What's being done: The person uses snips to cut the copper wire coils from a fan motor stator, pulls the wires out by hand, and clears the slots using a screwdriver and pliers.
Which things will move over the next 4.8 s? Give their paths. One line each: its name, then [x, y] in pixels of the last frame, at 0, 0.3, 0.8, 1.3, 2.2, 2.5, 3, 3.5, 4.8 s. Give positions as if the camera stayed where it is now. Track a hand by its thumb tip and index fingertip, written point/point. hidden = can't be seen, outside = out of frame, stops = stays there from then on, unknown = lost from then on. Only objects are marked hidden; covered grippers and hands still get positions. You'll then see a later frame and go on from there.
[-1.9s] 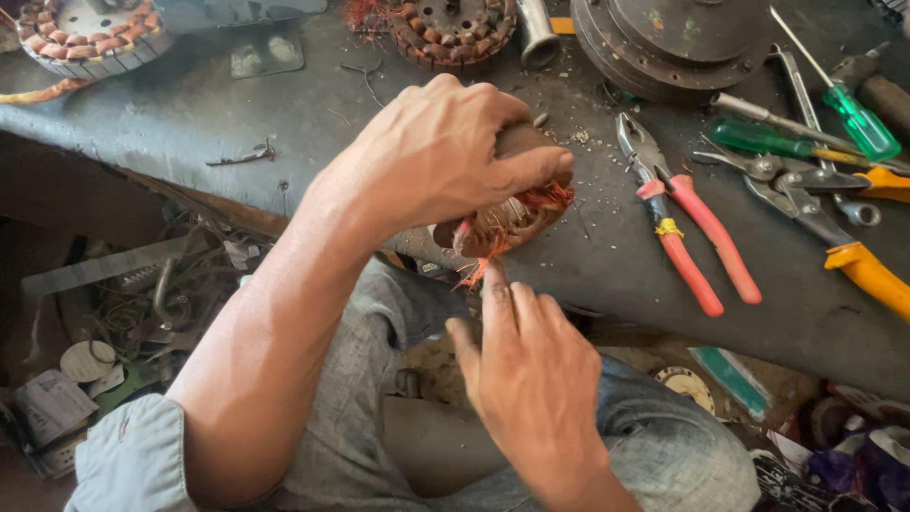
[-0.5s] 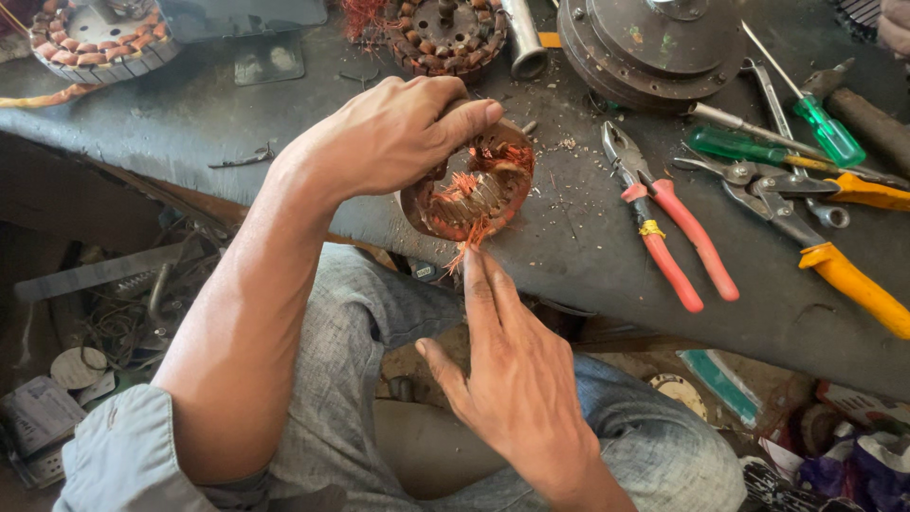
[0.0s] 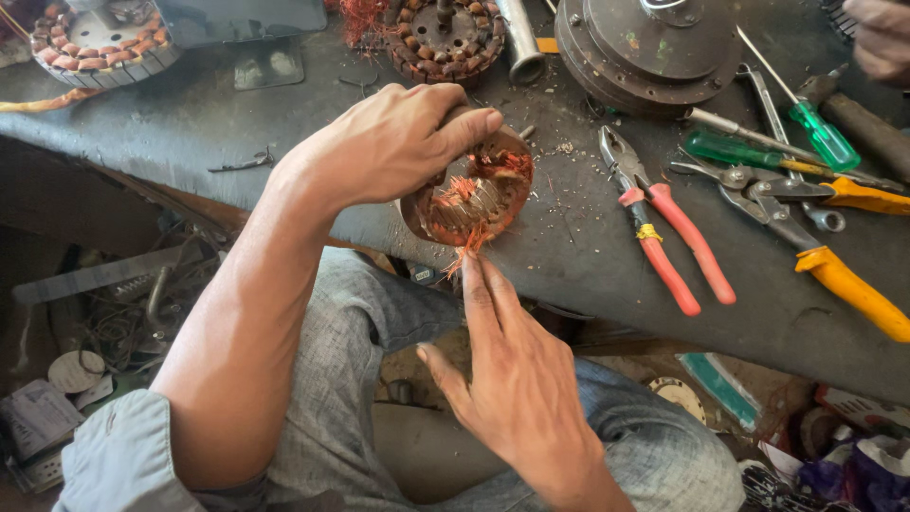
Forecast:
small rusty motor stator with cut copper wires: [466, 181] [473, 185] [483, 201] stops
red-handled pliers with yellow tape: [653, 212] [653, 212] [653, 212] [653, 212] [653, 212] [653, 212] [653, 212] [653, 212] [593, 386]
left hand: [493, 124]/[459, 119] [503, 141]/[467, 112] [536, 180]/[484, 141] [536, 162]/[482, 143] [541, 158]/[488, 142] [541, 162]/[488, 151] [531, 151]/[486, 140] [533, 166]/[492, 141] [554, 184]/[514, 157]
right hand: [427, 348]/[478, 250] [440, 355]/[482, 256] [450, 359]/[485, 268] [457, 357]/[490, 269] [459, 356]/[492, 269] [459, 355]/[490, 268] [454, 357]/[490, 262] [454, 356]/[487, 268] [574, 457]/[567, 420]

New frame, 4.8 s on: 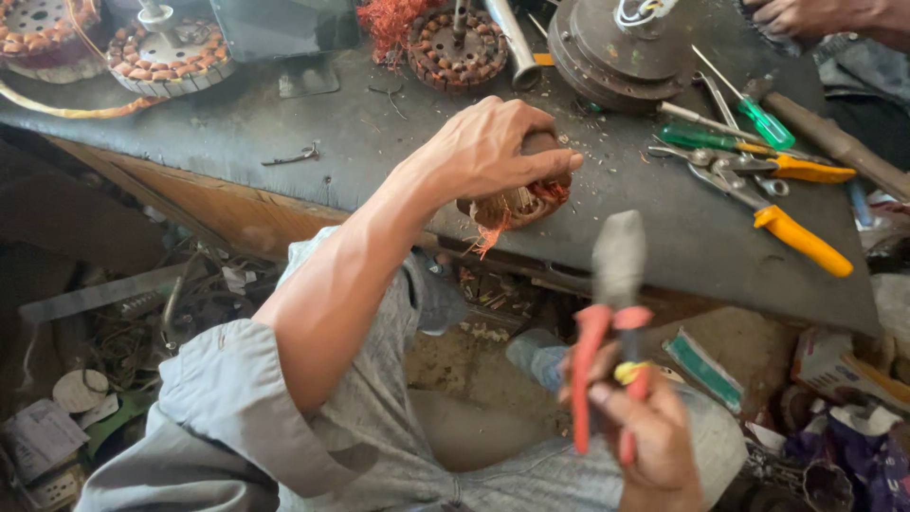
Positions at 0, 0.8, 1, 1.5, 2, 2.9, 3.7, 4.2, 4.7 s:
red-handled pliers with yellow tape: [613, 330] [511, 278] [498, 285] [521, 265] [523, 284] [526, 327] [558, 251] [569, 259] [540, 279]
left hand: [577, 162]/[539, 148] [566, 187]/[553, 140] [571, 189]/[552, 134] [570, 147]/[543, 114] [576, 141]/[546, 122] [569, 169]/[542, 146] [576, 165]/[537, 150] [598, 185]/[564, 157] [579, 193]/[551, 167]
right hand: [602, 390]/[593, 362] [531, 314]/[493, 262] [505, 318]/[481, 272] [536, 308]/[533, 285] [523, 324]/[536, 267] [522, 381]/[517, 339] [577, 285]/[581, 259] [584, 305]/[574, 309] [542, 333]/[528, 329]

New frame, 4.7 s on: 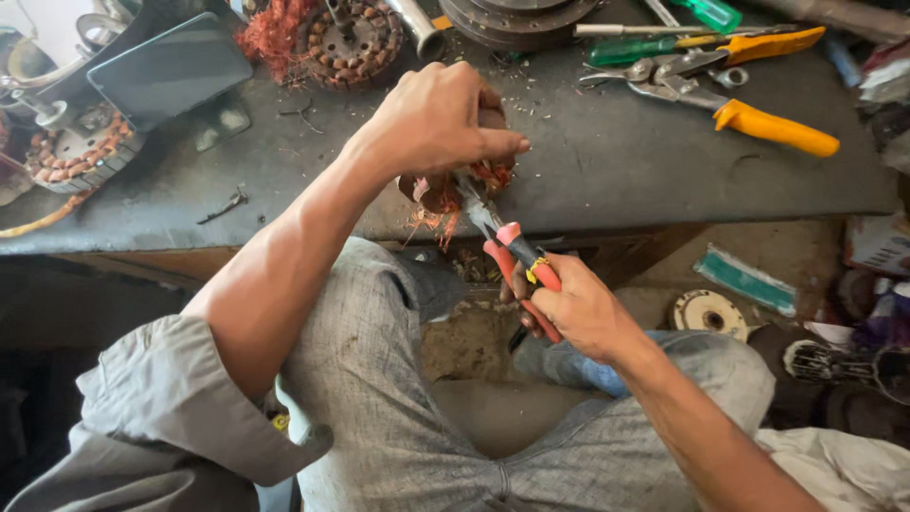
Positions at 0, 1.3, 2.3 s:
left hand: [516, 144]/[485, 124] [517, 146]/[481, 98] [503, 130]/[470, 99]
right hand: [527, 299]/[513, 299] [538, 290]/[536, 251] [522, 294]/[517, 283]

